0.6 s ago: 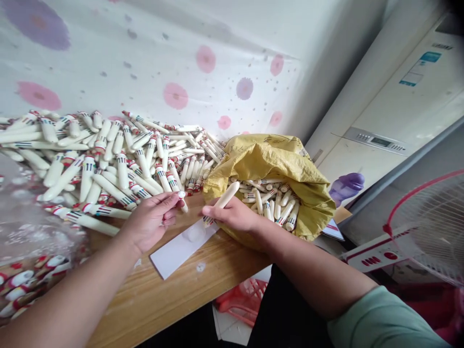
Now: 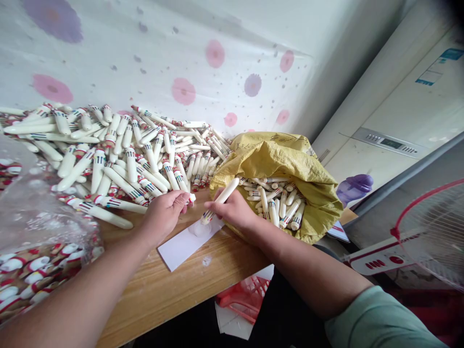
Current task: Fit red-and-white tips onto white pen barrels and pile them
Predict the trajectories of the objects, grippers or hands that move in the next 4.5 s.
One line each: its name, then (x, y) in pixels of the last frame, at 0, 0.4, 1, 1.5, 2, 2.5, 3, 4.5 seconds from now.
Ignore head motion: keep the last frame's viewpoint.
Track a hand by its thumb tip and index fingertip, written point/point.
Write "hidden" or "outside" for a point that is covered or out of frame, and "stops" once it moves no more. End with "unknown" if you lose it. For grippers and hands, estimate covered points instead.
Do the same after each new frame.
white pen barrel: (220, 200) (236, 186) (223, 187) (122, 76) hidden hidden hidden hidden
red-and-white pen tip: (191, 198) (201, 205) (188, 204) hidden hidden hidden hidden hidden
white pen barrel: hidden hidden hidden hidden hidden (263, 207) (211, 211) (208, 145)
red-and-white pen tip: hidden hidden hidden hidden (184, 195) (185, 190) (187, 196) (195, 166)
left hand: (191, 193)/(188, 208) (203, 199)/(199, 212) (195, 193)/(191, 206) (185, 199)/(177, 193) (199, 197)/(191, 192) (195, 193)/(192, 195) (195, 193)/(192, 205) (194, 196)/(186, 194)
right hand: (203, 205)/(216, 206) (223, 179)/(233, 186) (201, 179)/(209, 191) (173, 68)/(179, 85) (291, 208)/(273, 210) (261, 212)/(256, 210) (205, 216)/(210, 214) (188, 138)/(196, 145)

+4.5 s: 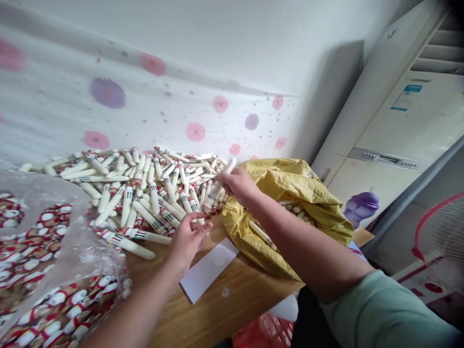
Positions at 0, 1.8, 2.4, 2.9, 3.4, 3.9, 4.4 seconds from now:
white pen barrel: hidden hidden hidden hidden (254, 224) (229, 235) (245, 213)
red-and-white pen tip: (199, 222) hidden hidden (198, 217) (207, 223) (207, 225) (216, 235)
right hand: (207, 174)/(213, 178) (303, 193)/(294, 187) (281, 224)/(269, 228) (275, 228)/(267, 230) (253, 219)/(248, 206) (225, 234)/(230, 234) (249, 198)/(249, 204)

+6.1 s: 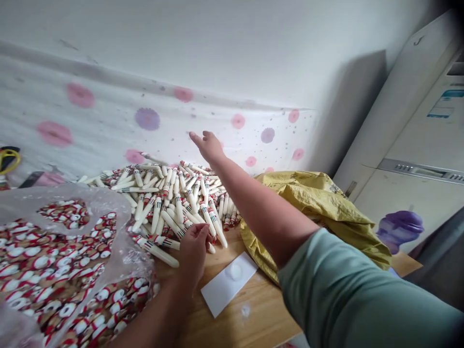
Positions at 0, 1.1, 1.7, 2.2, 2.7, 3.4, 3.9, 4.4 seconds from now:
white pen barrel: hidden (294, 227) (296, 231) (261, 240) (251, 245) (230, 222) (251, 213) (250, 218)
handful of red-and-white pen tips: hidden hidden hidden (211, 238) (213, 258) (211, 256) (210, 260) hidden
right hand: (188, 135)/(193, 139) (289, 233)/(291, 235) (289, 230)/(292, 233) (256, 234)/(260, 241) (246, 240)/(249, 243) (240, 209)/(237, 221) (256, 202)/(257, 211) (250, 206)/(251, 212)

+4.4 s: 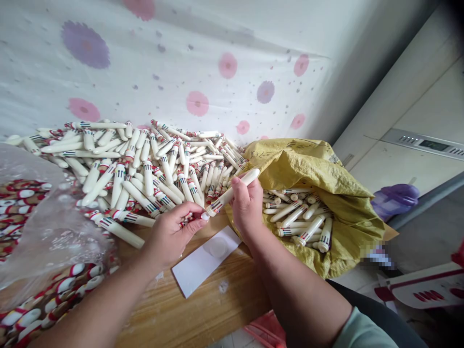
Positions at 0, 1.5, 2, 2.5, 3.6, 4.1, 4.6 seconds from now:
handful of red-and-white pen tips: hidden (180, 219) (182, 228) (192, 232) (150, 241) stops
white pen barrel: hidden hidden (269, 196) (230, 225) (251, 204) (242, 206) (127, 86)
red-and-white pen tip: hidden hidden hidden (199, 214) (211, 224) (208, 228) (109, 71)
right hand: (233, 178)/(235, 185) (276, 212)/(270, 211) (269, 191)/(267, 188) (223, 221)/(230, 221) (254, 189)/(253, 200) (235, 192)/(235, 207) (160, 79)/(170, 94)

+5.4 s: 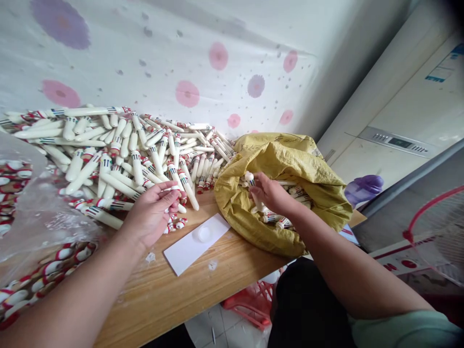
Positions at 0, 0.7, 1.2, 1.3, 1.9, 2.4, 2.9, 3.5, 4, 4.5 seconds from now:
white pen barrel: (254, 190) (237, 201) (223, 197) (219, 205) (220, 208) (236, 189) (199, 154) (157, 115) hidden hidden
red-and-white pen tip: hidden (201, 211) (191, 202) (186, 196) (186, 204) (206, 215) (201, 211) (135, 135) hidden hidden
left hand: (183, 194)/(179, 185) (205, 213)/(207, 213) (193, 204)/(198, 201) (190, 197)/(191, 193) (196, 202)/(190, 206) (211, 218)/(205, 218) (206, 214)/(198, 215) (176, 191)/(171, 191) (184, 194)/(175, 189) (184, 194)/(181, 188)
right hand: (249, 189)/(246, 177) (237, 189)/(232, 181) (213, 208)/(214, 207) (210, 215)/(213, 212) (209, 217)/(217, 215) (229, 184)/(236, 190) unknown

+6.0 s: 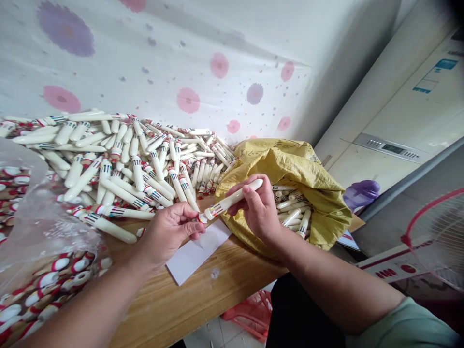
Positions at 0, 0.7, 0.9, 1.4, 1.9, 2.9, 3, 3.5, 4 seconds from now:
handful of red-and-white pen tips: (143, 232) (143, 232) (143, 232) (181, 229) (175, 231) hidden hidden (157, 190) (190, 204)
white pen barrel: (233, 199) (115, 83) hidden hidden hidden hidden hidden hidden hidden
red-and-white pen tip: (202, 218) (81, 68) hidden hidden hidden hidden hidden hidden hidden
left hand: (209, 224)/(198, 222) (168, 199)/(166, 202) (139, 190)/(142, 193) (182, 230)/(180, 218) (175, 228)/(169, 228) (169, 205)/(159, 210) (154, 188)/(145, 197) (152, 176)/(154, 177) (199, 206)/(193, 209)
right hand: (244, 184)/(249, 185) (154, 72)/(166, 80) (188, 143)/(181, 134) (286, 201)/(282, 198) (294, 205)/(288, 204) (288, 207)/(281, 206) (288, 205)/(281, 205) (284, 203)/(278, 204) (267, 205)/(262, 208)

